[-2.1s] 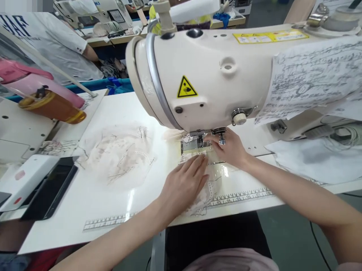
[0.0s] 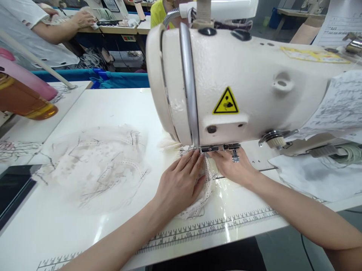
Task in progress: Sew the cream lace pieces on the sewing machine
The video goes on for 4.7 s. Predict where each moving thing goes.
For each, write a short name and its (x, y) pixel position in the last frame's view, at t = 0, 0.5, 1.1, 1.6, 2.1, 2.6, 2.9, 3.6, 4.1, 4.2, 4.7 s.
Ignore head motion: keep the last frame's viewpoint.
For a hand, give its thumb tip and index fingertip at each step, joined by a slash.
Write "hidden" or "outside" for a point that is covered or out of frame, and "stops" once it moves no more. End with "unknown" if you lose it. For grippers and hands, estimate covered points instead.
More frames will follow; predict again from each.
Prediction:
cream lace piece: (198, 186) (197, 184) (196, 173) (195, 167) (195, 168) (194, 166) (193, 165) (188, 160) (188, 159) (188, 159) (191, 157)
left hand: (205, 175)/(206, 155) (207, 176)/(208, 165) (184, 210)/(197, 202) (199, 180)/(201, 180) (192, 183)/(204, 177) (193, 184)/(204, 173) (194, 180)/(206, 172) (191, 176)/(196, 167) (190, 173)/(195, 167) (191, 172)/(197, 164) (196, 174)/(203, 160)
right hand: (222, 157)/(204, 151) (220, 162)/(211, 167) (219, 171)/(211, 170) (213, 173)/(209, 173) (209, 178)/(206, 177) (209, 174)/(206, 173) (211, 169)/(206, 168) (205, 171)/(200, 176) (207, 167)/(201, 171) (208, 166)/(203, 170) (211, 161)/(207, 163)

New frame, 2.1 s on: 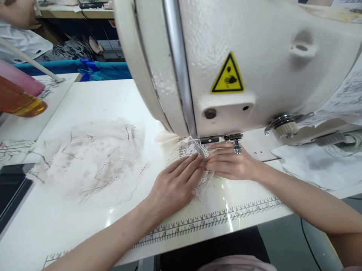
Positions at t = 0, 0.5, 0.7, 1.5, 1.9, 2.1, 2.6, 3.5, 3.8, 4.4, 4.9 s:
cream lace piece: (195, 161) (193, 159) (193, 158) (187, 153) (188, 152) (187, 152) (190, 150) (185, 147) stops
left hand: (192, 176)/(204, 170) (194, 177)/(205, 166) (195, 173)/(206, 165) (191, 170)/(196, 160) (190, 166)/(195, 160) (191, 166)/(197, 157) (196, 167)/(204, 153) (197, 165)/(200, 161) (191, 162)/(197, 158) (190, 163)/(200, 152) (194, 163)/(200, 149)
right hand: (210, 171)/(206, 170) (209, 167)/(207, 166) (211, 162)/(207, 161) (206, 164)/(201, 169) (207, 160)/(202, 164) (208, 159)/(203, 163) (212, 154)/(208, 156) (217, 151)/(205, 151) (209, 155)/(200, 160) (205, 160)/(197, 165) (208, 157)/(201, 162)

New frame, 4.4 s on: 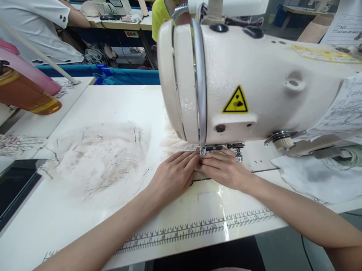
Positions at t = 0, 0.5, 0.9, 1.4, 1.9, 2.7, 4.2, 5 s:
left hand: (193, 167)/(203, 157) (196, 168)/(203, 154) (198, 170)/(204, 155) (204, 170)/(208, 155) (195, 167)/(200, 162) (196, 168)/(206, 156) (200, 168)/(205, 154) (199, 168)/(204, 154)
right hand: (207, 166)/(199, 170) (210, 163)/(203, 168) (215, 159)/(210, 161) (216, 158)/(211, 157) (213, 160)/(206, 163) (210, 163)/(200, 168) (216, 157)/(208, 155) (209, 165)/(204, 156)

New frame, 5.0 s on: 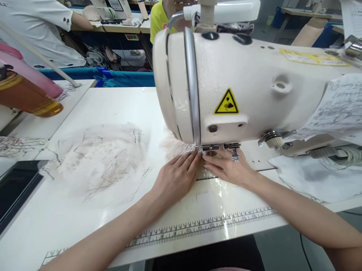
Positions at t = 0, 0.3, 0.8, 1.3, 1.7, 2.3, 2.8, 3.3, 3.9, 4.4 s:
cream lace piece: (97, 163) (97, 163) (97, 163) (97, 163) (184, 204) (202, 184) (203, 175) (197, 176) stops
left hand: (197, 168)/(202, 154) (197, 166)/(200, 152) (196, 166)/(200, 150) (171, 176)/(171, 163) (196, 249)/(201, 221) (197, 231)/(215, 217) (207, 188)/(210, 179) (202, 170)/(206, 155) stops
right hand: (207, 165)/(202, 156) (205, 166)/(202, 154) (207, 159)/(207, 152) (212, 158)/(211, 156) (210, 161)/(210, 158) (216, 154)/(210, 152) (218, 161)/(211, 162) (218, 159)/(208, 156) (217, 159)/(204, 153) (217, 156)/(208, 154)

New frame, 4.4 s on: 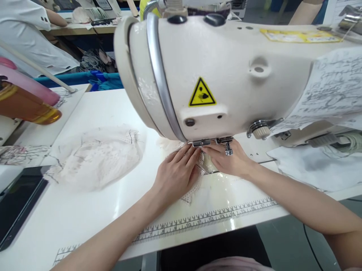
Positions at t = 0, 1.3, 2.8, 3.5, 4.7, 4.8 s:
cream lace piece: (192, 172) (189, 159) (192, 155) (188, 154) (182, 149) (182, 149)
left hand: (198, 165)/(202, 149) (184, 164)/(192, 169) (196, 167)/(202, 152) (188, 166)/(196, 153) (193, 164)/(195, 151) (192, 163)/(195, 151)
right hand: (212, 152)/(204, 151) (208, 160)/(199, 162) unknown

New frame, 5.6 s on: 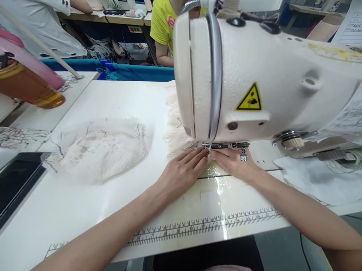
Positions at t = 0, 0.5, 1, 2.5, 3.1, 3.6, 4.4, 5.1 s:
cream lace piece: (189, 147) (190, 147) (196, 159) (201, 158) (199, 158) (193, 153) (192, 150) (188, 147)
left hand: (201, 164)/(209, 158) (199, 162)/(203, 160) (194, 165)/(196, 170) (205, 171)/(209, 154) (205, 172)/(211, 154) (202, 168)/(206, 163) (200, 164)/(204, 157) (202, 165)/(208, 153)
right hand: (219, 154)/(212, 153) (216, 157)/(207, 161) (210, 171)/(206, 173) (214, 167)/(209, 173) (217, 160)/(218, 161) (212, 164)/(208, 170) (217, 157)/(210, 161) (215, 153)/(207, 151)

